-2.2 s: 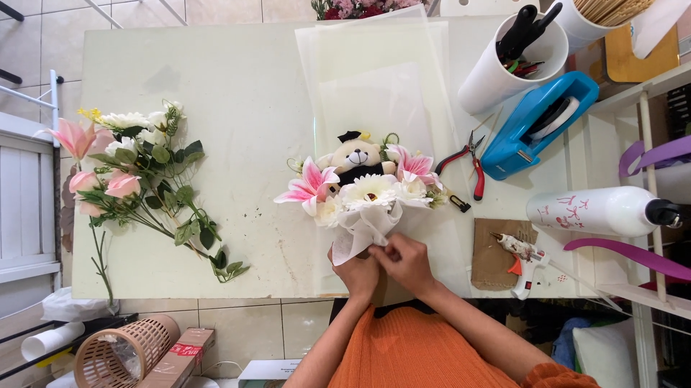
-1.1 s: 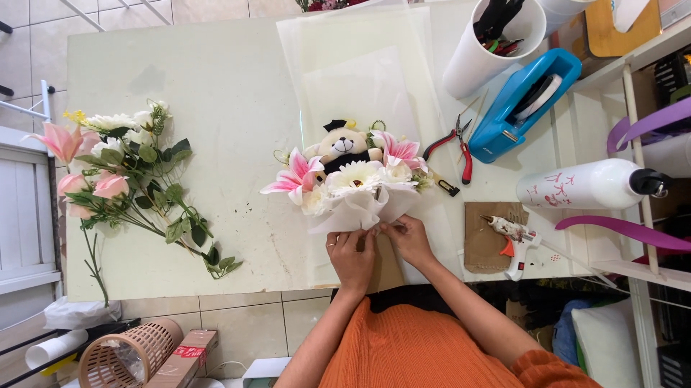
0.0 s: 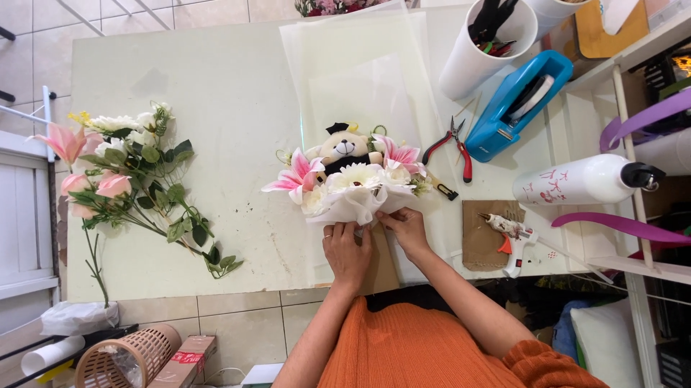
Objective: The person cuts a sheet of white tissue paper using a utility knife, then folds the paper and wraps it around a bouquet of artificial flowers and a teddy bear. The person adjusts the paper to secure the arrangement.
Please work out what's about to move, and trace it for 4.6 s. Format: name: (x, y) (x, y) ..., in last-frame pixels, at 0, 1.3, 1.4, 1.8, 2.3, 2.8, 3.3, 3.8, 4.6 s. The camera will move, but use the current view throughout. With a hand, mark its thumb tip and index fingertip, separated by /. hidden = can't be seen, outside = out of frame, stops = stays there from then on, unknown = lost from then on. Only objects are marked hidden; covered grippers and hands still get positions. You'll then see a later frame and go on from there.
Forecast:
right hand: (377, 213)/(381, 214) (522, 135)/(511, 146) (507, 144)/(498, 153) (499, 149)/(498, 151) (391, 226)/(389, 222) (372, 221)/(371, 219) (374, 220)/(372, 218) (374, 218)/(385, 213) (385, 219)/(386, 213)

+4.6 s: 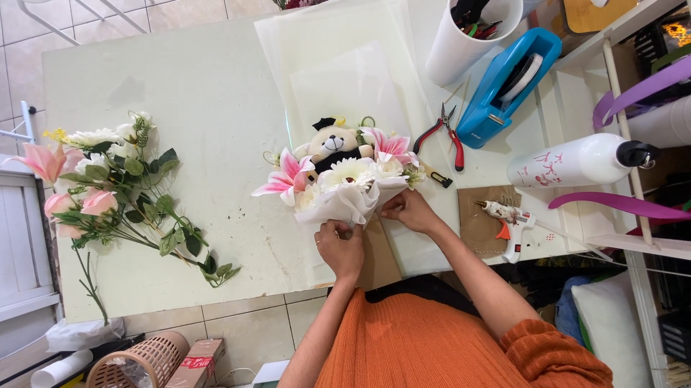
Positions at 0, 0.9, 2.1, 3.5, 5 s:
folded white tissue paper: (350, 203) (346, 202) (342, 227) (348, 199) (349, 192)
left hand: (356, 226)/(349, 231) (353, 227)/(322, 220) (348, 232)/(333, 212) (357, 216)/(344, 210) (358, 203)/(323, 198)
right hand: (380, 214)/(381, 207) (372, 221)/(384, 201) (383, 213)/(367, 216) (368, 211)/(368, 207) (360, 208)/(376, 196)

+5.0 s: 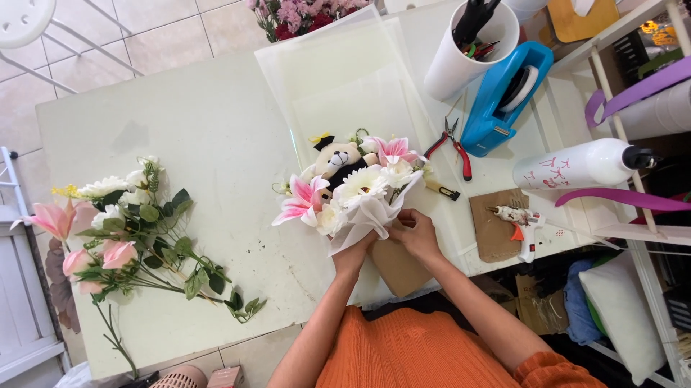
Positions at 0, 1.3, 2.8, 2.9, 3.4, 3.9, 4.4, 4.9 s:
artificial flower bouquet with teddy bear: (357, 190) (337, 193) (255, 199) (257, 199) (273, 192) (287, 202) stops
folded white tissue paper: (370, 216) (390, 236) (296, 205) (298, 205) (307, 202) (331, 214) (333, 213) (340, 212)
left hand: (383, 227)/(344, 224) (321, 219)/(308, 215) (311, 203)/(300, 200) (311, 204)/(302, 200) (328, 204)/(323, 198) (337, 209)/(332, 197) (334, 210)/(330, 198) (317, 226)/(314, 213)
right hand: (382, 230)/(394, 215) (389, 214)/(394, 198) (520, 105)/(524, 103) (515, 126)/(511, 131) (479, 168)/(478, 167) (363, 204)/(360, 204) (360, 207)/(357, 208) (357, 203)/(355, 209)

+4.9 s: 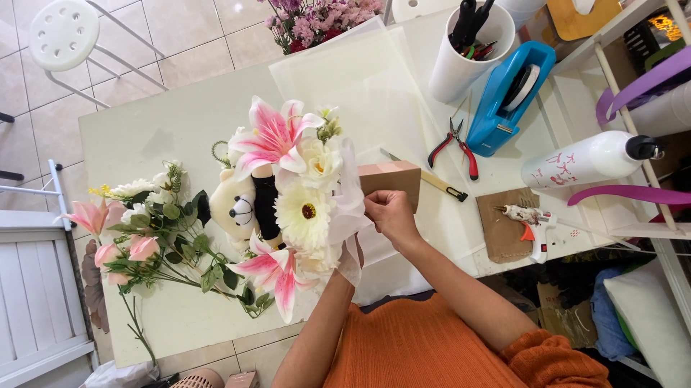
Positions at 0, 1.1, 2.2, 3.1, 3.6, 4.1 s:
artificial flower bouquet with teddy bear: (302, 205) (299, 194) (316, 197) (326, 183) (329, 176) (329, 175)
folded white tissue paper: (348, 213) (331, 205) (339, 194) (352, 174) (366, 164) (355, 184)
left hand: (327, 228)/(324, 215) (346, 212)/(344, 201) (360, 200)/(369, 203) (375, 212)/(368, 204) (379, 220)/(370, 213) (379, 215)/(361, 202)
right hand: (362, 203)/(360, 208) (377, 199)/(360, 200) (366, 221)/(363, 214) (383, 223)/(367, 207) (384, 228)/(371, 204) (382, 235)/(365, 212)

